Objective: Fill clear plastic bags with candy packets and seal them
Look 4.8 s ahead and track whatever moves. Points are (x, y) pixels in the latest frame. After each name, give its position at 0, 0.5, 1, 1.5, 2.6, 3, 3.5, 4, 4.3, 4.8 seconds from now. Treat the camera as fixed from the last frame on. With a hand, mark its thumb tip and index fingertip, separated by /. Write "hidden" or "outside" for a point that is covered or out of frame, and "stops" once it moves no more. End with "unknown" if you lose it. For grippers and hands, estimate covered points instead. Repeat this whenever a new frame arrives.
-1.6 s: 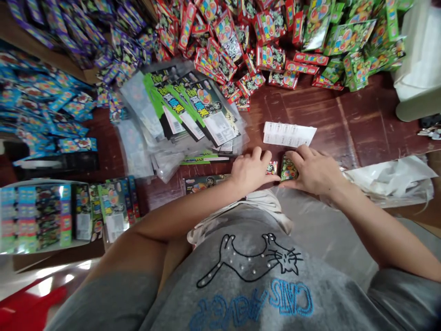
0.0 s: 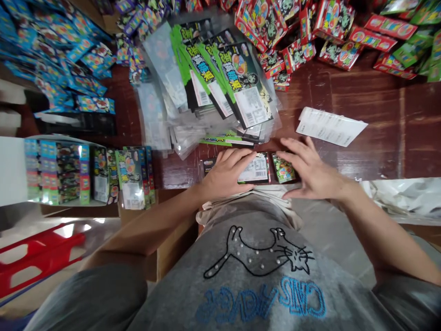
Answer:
clear bag with green-black printed card: (236, 168) (250, 169) (268, 186) (262, 185) (270, 186) (279, 185) (288, 182) (290, 186) (277, 195) (242, 156)
white sticker label sheet: (331, 127) (331, 127) (331, 127) (331, 127) (331, 127) (331, 127) (321, 124) (328, 127) stops
left hand: (252, 184)/(257, 155) (260, 185)/(266, 154) (266, 171)/(265, 148) (258, 156)/(258, 154) (276, 153)/(272, 157) (289, 158)/(288, 160) (301, 155)/(302, 155) (296, 164)/(300, 163) (289, 174)/(289, 170) (210, 168)/(194, 141)
right hand: (280, 193)/(273, 155) (288, 183)/(278, 155) (289, 175)/(288, 161) (281, 172)/(286, 157) (293, 165)/(291, 166) (314, 154)/(312, 148) (328, 122)/(322, 125) (317, 172)/(313, 143) (297, 173)/(302, 148) (285, 185)/(316, 154)

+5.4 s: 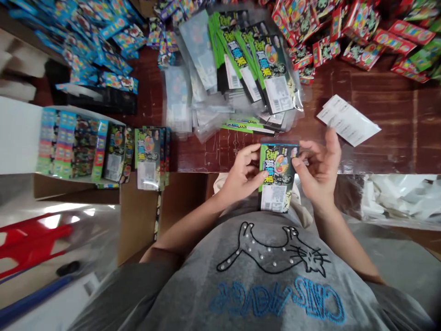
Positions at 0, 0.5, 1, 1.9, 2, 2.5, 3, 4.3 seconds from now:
clear bag with green-black printed card: (277, 177) (275, 180) (274, 181) (274, 190) (275, 189) (261, 190) (125, 150) (129, 136)
left hand: (268, 173)/(259, 148) (267, 178)/(265, 147) (267, 174)/(266, 153) (274, 171)/(270, 164) (274, 170)/(270, 165) (269, 165)/(269, 161) (171, 164)/(132, 135) (271, 121)/(275, 121)
right hand: (294, 162)/(324, 127) (294, 162)/(306, 131) (290, 163)/(314, 131) (297, 163)/(306, 128) (303, 161)/(301, 140) (279, 165)/(278, 156) unknown

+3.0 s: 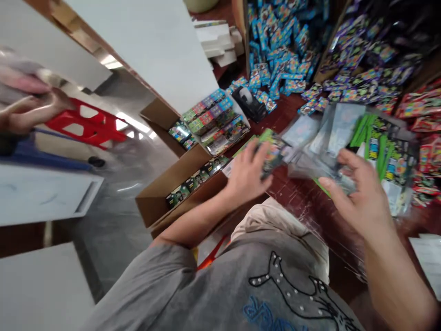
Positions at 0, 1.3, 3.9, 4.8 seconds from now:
clear bag with green-black printed card: hidden (369, 234) (322, 207) (322, 207)
left hand: (270, 177)/(272, 146) (408, 231)/(392, 223) (330, 74)/(321, 62) outside

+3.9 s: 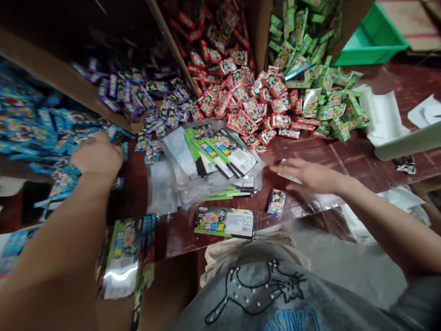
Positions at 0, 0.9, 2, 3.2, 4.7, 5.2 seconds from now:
clear bag with green-black printed card: (224, 222) (224, 222) (227, 223) (237, 220) (245, 214) (246, 214)
blue candy packet: hidden (262, 202) (262, 202) (261, 213) hidden hidden
red candy packet: hidden hidden (293, 197) (286, 208) (276, 207) (270, 206)
green candy packet: hidden hidden (305, 203) (308, 192) (308, 192) (302, 200)
left hand: (118, 139)/(105, 132) (283, 142)/(279, 126) (230, 241)/(247, 210) (250, 236)/(243, 204) (256, 226)/(252, 198) (256, 227)/(252, 200)
right hand: (283, 180)/(271, 161) (335, 136)/(351, 128) (292, 221)/(291, 184) (279, 223)/(268, 200) (280, 214)/(272, 195) (304, 213)/(304, 188)

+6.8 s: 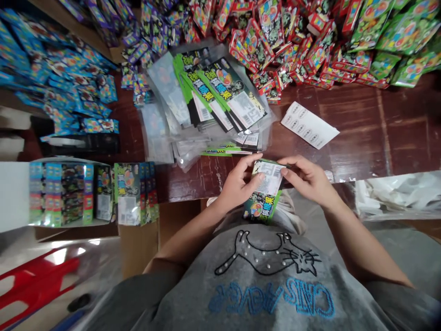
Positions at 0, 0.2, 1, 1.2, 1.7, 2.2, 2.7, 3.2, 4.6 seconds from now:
clear bag with green-black printed card: (263, 190) (261, 193) (254, 204) (256, 203) (261, 192) (272, 179) (273, 176) (273, 176) (246, 163)
left hand: (263, 175)/(260, 155) (254, 170)/(256, 161) (253, 172)/(253, 173) (258, 178)/(256, 173) (261, 169)/(258, 169) (282, 155)/(284, 150) (295, 115)/(301, 92) (293, 117)/(298, 101) (220, 155)/(213, 132)
right hand: (282, 173)/(277, 165) (280, 174)/(287, 163) (267, 175)/(270, 175) (272, 180)/(272, 179) (277, 176)/(273, 173) (289, 110)/(296, 112) (310, 110)/(306, 103) (336, 97)/(340, 89) (289, 181)/(319, 136)

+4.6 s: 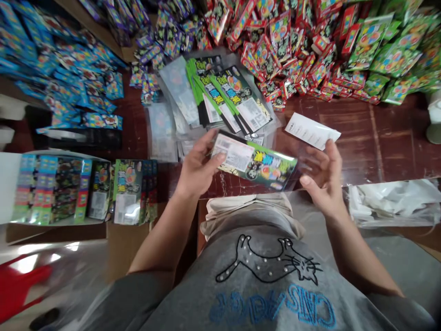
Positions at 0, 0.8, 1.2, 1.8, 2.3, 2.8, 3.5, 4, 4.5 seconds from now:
clear bag with green-black printed card: (255, 163) (263, 199) (258, 204) (257, 207) (259, 208) (256, 211) (190, 198) (117, 187) (118, 193)
left hand: (229, 154)/(223, 132) (256, 192)/(252, 168) (251, 184)/(250, 179) (255, 181)/(254, 179) (259, 190)/(258, 182) (256, 187)/(256, 183) (193, 210)/(168, 180) (146, 197)/(111, 185) (218, 139)/(229, 143)
right hand: (295, 181)/(324, 141) (269, 181)/(290, 155) (273, 185)/(285, 163) (269, 184)/(280, 158) (275, 185)/(284, 151) (269, 193)/(271, 188) (204, 163)/(204, 157) (177, 149)/(170, 102) (252, 189)/(238, 190)

